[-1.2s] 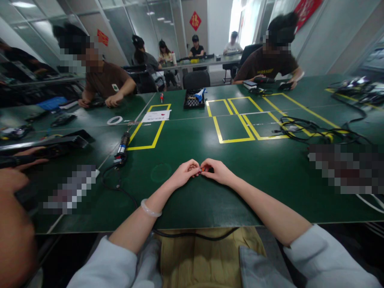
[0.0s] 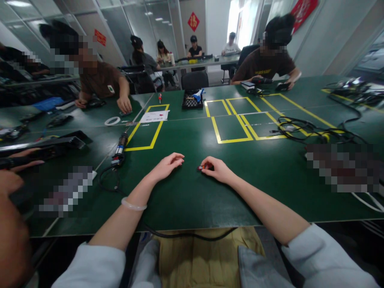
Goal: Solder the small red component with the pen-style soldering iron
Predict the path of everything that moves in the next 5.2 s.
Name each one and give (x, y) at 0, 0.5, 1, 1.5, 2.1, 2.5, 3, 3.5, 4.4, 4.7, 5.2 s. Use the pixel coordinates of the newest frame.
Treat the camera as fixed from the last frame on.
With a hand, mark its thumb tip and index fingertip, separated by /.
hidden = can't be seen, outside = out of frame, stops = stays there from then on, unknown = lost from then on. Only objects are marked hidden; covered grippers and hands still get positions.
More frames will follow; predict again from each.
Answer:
black corded pen-style soldering iron: (120, 150) (120, 149) (122, 150) (149, 149) (193, 151) (197, 152) (198, 152) (200, 151) (161, 148) (138, 147) (126, 147)
left hand: (182, 161)/(184, 158) (126, 162)/(117, 156) (131, 162)/(123, 157) (158, 161)/(150, 155) (197, 168)/(193, 153) (200, 170)/(196, 154) (200, 170)/(196, 154) (204, 165)/(197, 151) (163, 159)/(156, 150) (142, 156)/(134, 151) (132, 154)/(122, 153)

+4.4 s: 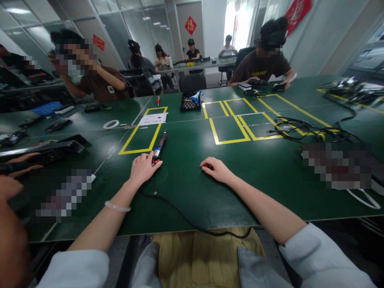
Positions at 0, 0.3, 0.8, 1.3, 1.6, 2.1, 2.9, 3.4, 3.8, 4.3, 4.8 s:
black corded pen-style soldering iron: (158, 150) (136, 150) (125, 150) stops
small red component: hidden hidden hidden (171, 156) (181, 160) (199, 167) stops
left hand: (161, 161)/(154, 153) (141, 158)/(133, 154) (130, 157)/(121, 156) (171, 152)/(173, 153) (201, 167)/(203, 157) (198, 165)/(200, 168) (199, 169)/(199, 169) (200, 170)/(199, 168) (200, 171)/(198, 167) (194, 165)/(195, 161) (139, 154)/(127, 149)

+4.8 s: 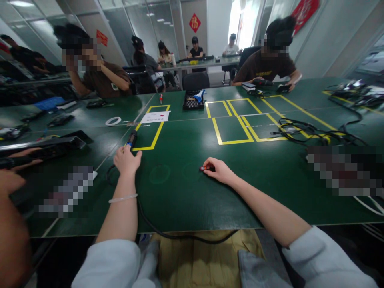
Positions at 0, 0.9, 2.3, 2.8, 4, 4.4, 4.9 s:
black corded pen-style soldering iron: (129, 146) (152, 148) (200, 152) (198, 153) (132, 146) (128, 146) (128, 148)
left hand: (141, 152)/(130, 146) (163, 158)/(154, 153) (200, 172)/(198, 155) (204, 168)/(197, 154) (134, 155)/(128, 147) (130, 154)/(126, 154) (203, 162)/(206, 153)

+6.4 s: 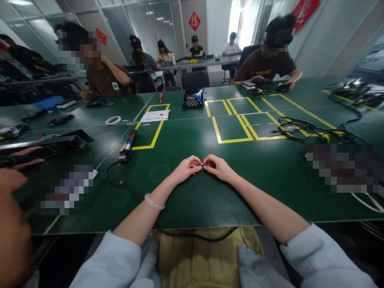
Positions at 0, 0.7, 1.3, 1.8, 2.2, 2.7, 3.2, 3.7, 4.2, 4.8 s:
black corded pen-style soldering iron: (128, 146) (128, 146) (128, 146) (128, 146) (127, 146) (128, 146) (152, 147) (192, 149) (201, 152) (201, 152)
left hand: (203, 168)/(201, 165) (202, 169)/(201, 165) (203, 168)/(201, 165) (185, 159)/(186, 156) (135, 155)/(124, 144) (133, 158)/(126, 152) (157, 161)/(152, 152) (195, 168)/(191, 153) (201, 171)/(199, 155) (204, 168)/(200, 153)

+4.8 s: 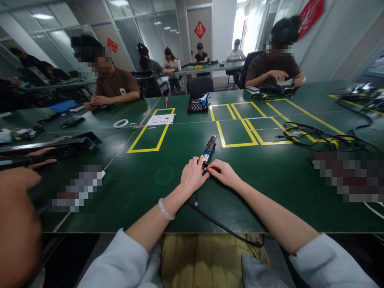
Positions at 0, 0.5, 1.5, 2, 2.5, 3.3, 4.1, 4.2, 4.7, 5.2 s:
black corded pen-style soldering iron: (207, 156) (205, 154) (139, 148) (132, 146) stops
left hand: (208, 172)/(205, 157) (205, 171)/(201, 155) (143, 156)/(135, 150) (136, 156)/(127, 152) unknown

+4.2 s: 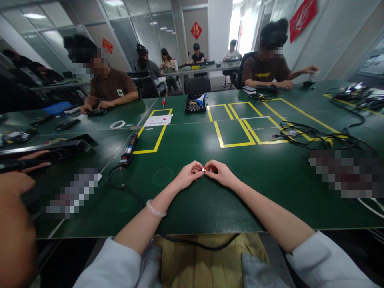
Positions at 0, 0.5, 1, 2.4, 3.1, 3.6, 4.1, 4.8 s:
black corded pen-style soldering iron: (129, 150) (129, 150) (129, 150) (147, 150) (201, 154) (202, 155) (204, 154) (176, 149)
left hand: (205, 173)/(203, 171) (205, 173)/(203, 170) (195, 168)/(197, 167) (154, 163)/(148, 155) (202, 173)/(200, 158) (204, 174)/(202, 157) (207, 170)/(202, 158) (177, 163)/(172, 151)

